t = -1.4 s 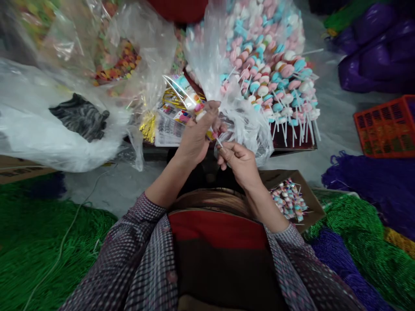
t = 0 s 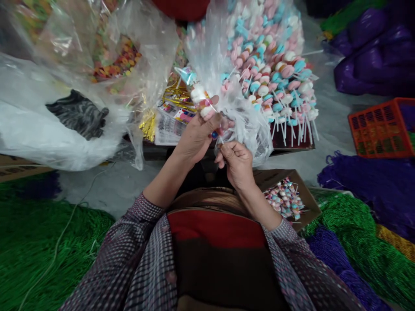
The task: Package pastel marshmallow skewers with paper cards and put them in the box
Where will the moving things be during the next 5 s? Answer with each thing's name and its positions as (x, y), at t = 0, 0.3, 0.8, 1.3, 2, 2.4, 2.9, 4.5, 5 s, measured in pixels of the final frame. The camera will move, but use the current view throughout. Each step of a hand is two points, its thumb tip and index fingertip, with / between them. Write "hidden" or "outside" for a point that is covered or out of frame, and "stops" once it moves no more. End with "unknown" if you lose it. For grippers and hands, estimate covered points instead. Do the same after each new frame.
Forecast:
pastel marshmallow skewer: (203, 102) (205, 102) (233, 134) (215, 115) (148, 103) (155, 103) (189, 106) (197, 97) (194, 110)
printed clear candy wrapper: (202, 99) (204, 100) (233, 132) (216, 114) (147, 101) (154, 101) (190, 104) (197, 95) (193, 108)
gold twist tie: hidden hidden hidden hidden hidden (198, 108) (186, 123) (201, 120) (200, 125)
left hand: (223, 103)/(224, 93) (226, 112)/(228, 107) (235, 158)/(228, 170) (210, 133)/(211, 152) (154, 113)/(161, 127) (159, 114)/(166, 128) (186, 123)/(186, 135) (203, 118)/(200, 110) (171, 98)/(201, 119)
right hand: (223, 143)/(222, 152) (220, 144)/(220, 155) (233, 139)/(219, 128) (205, 126)/(208, 118) (203, 103)/(202, 106) (200, 102)/(197, 103) (190, 126)/(189, 130) (202, 122)/(198, 126) (205, 119)/(200, 124)

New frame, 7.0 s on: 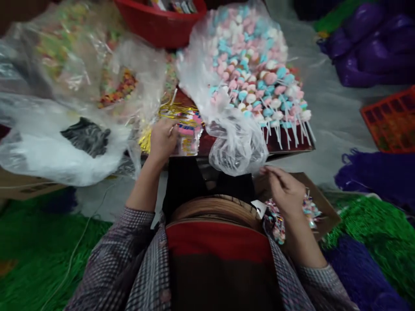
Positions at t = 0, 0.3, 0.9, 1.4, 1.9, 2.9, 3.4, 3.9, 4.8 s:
printed clear candy wrapper: hidden hidden hidden (178, 130) (201, 137) (204, 140) (191, 135) (174, 140) (178, 138)
left hand: (176, 126)/(181, 125) (183, 130)/(179, 130) (174, 123)/(174, 129) (167, 121)/(167, 125) (195, 137)/(195, 133) (204, 151)/(199, 152) (186, 130)/(190, 139) (170, 126)/(175, 137) (167, 123)/(174, 138)
right hand: (270, 173)/(262, 167) (234, 175)/(223, 172) (227, 177)/(215, 174) (220, 171)/(212, 169) (203, 134)/(207, 140) (208, 136)/(215, 143) (195, 120)/(214, 139) (232, 79)/(228, 78) (272, 64)/(272, 73)

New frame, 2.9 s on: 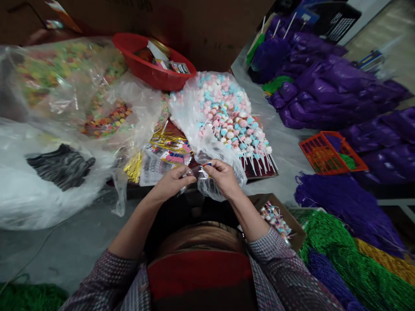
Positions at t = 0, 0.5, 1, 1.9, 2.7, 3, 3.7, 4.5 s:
printed clear candy wrapper: (196, 169) (185, 164) (168, 169) (173, 167) (176, 172) (179, 172) (181, 170) (185, 171)
pastel marshmallow skewer: hidden hidden hidden (232, 123) (219, 156) (219, 156) (227, 162) (215, 170)
left hand: (197, 179)/(191, 179) (181, 160)/(181, 167) (167, 156)/(168, 165) (166, 154)/(168, 166) (174, 155)/(173, 167) (177, 156)/(174, 170) (173, 165)/(177, 166) (181, 166)/(183, 167)
right hand: (202, 166)/(206, 171) (191, 152)/(205, 168) (216, 119)/(212, 117) (247, 120)/(247, 124) (239, 153)/(240, 154) (241, 153)/(241, 156) (248, 159)/(245, 165) (239, 168)/(240, 170)

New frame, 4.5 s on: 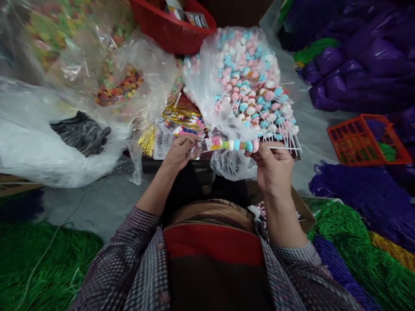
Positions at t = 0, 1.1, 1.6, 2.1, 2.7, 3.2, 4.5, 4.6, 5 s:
printed clear candy wrapper: (198, 145) (202, 126) (197, 126) (194, 115) (203, 123) (204, 120) (222, 142) (237, 152) (230, 140)
pastel marshmallow skewer: (231, 145) (221, 142) (214, 139) (208, 137) (209, 139) (206, 124) (222, 144) (237, 154) (230, 141)
left hand: (194, 139)/(196, 142) (211, 122)/(205, 137) (210, 127)/(201, 140) (210, 140)/(210, 141) (222, 144)/(218, 145) (221, 149)/(210, 161) (234, 164)/(227, 174) (242, 176)/(233, 188) (223, 155)/(217, 163)
right hand: (261, 143)/(261, 147) (242, 154)/(237, 154) (240, 157)/(233, 153) (226, 163)/(217, 162) (218, 161)/(215, 169) (222, 161)/(216, 165) (252, 154)/(235, 142) (251, 163)/(228, 147) (217, 149)/(219, 141)

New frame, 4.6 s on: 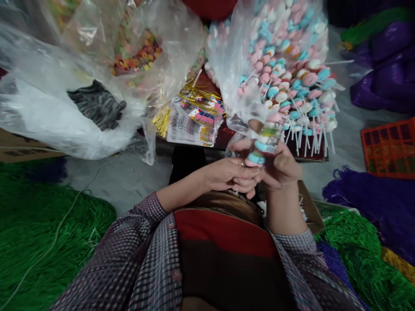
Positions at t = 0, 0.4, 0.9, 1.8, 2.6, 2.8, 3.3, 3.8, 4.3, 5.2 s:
printed clear candy wrapper: (265, 142) (257, 127) (195, 102) (165, 99) (172, 99) (180, 98) (202, 95) (224, 107) (223, 100) (230, 97)
pastel marshmallow skewer: (265, 143) (256, 128) (195, 104) (165, 101) (172, 101) (180, 99) (202, 97) (223, 109) (222, 102) (229, 98)
gold twist tie: hidden hidden hidden hidden (213, 104) (203, 102) (198, 120) (208, 131) (212, 128) (210, 119)
left hand: (268, 170)/(252, 181) (245, 144)/(235, 152) (195, 121)/(196, 129) (173, 114)/(177, 122) (181, 113)/(182, 123) (187, 113)/(186, 122) unknown
right hand: (284, 157)/(253, 135) (240, 136)/(243, 127) (203, 107)/(206, 106) (204, 97)/(210, 106) (211, 95)/(214, 99) (202, 104)/(205, 107) (202, 123)/(201, 128) (204, 132)/(212, 132) (211, 125)/(217, 133) (210, 117)/(216, 130)

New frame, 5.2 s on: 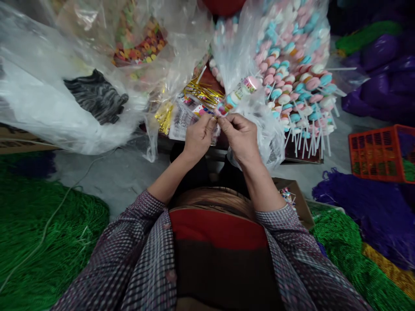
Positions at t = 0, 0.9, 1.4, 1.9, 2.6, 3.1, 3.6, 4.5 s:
printed clear candy wrapper: (237, 95) (219, 127) (209, 144) (227, 151) (305, 198) hidden hidden hidden
pastel marshmallow skewer: (236, 97) (218, 127) (209, 144) (227, 151) (307, 198) hidden hidden hidden
gold twist tie: (216, 117) (231, 119) (225, 128) (228, 129) (324, 200) hidden hidden hidden
printed clear candy wrapper: hidden hidden hidden hidden hidden hidden (202, 113) (233, 122)
left hand: (217, 117)/(214, 124) (225, 112)/(239, 116) (217, 107)/(223, 129) (221, 118)/(225, 138) (245, 157)/(248, 157) (206, 102)/(198, 103) (202, 97)/(191, 101) (233, 117)/(225, 117)
right hand: (217, 114)/(221, 129) (232, 121)/(228, 127) (228, 128)/(222, 134) (231, 129)/(226, 134) (320, 200)/(321, 200) (284, 201)/(284, 204) (292, 183)/(287, 178) (234, 119)/(234, 129)

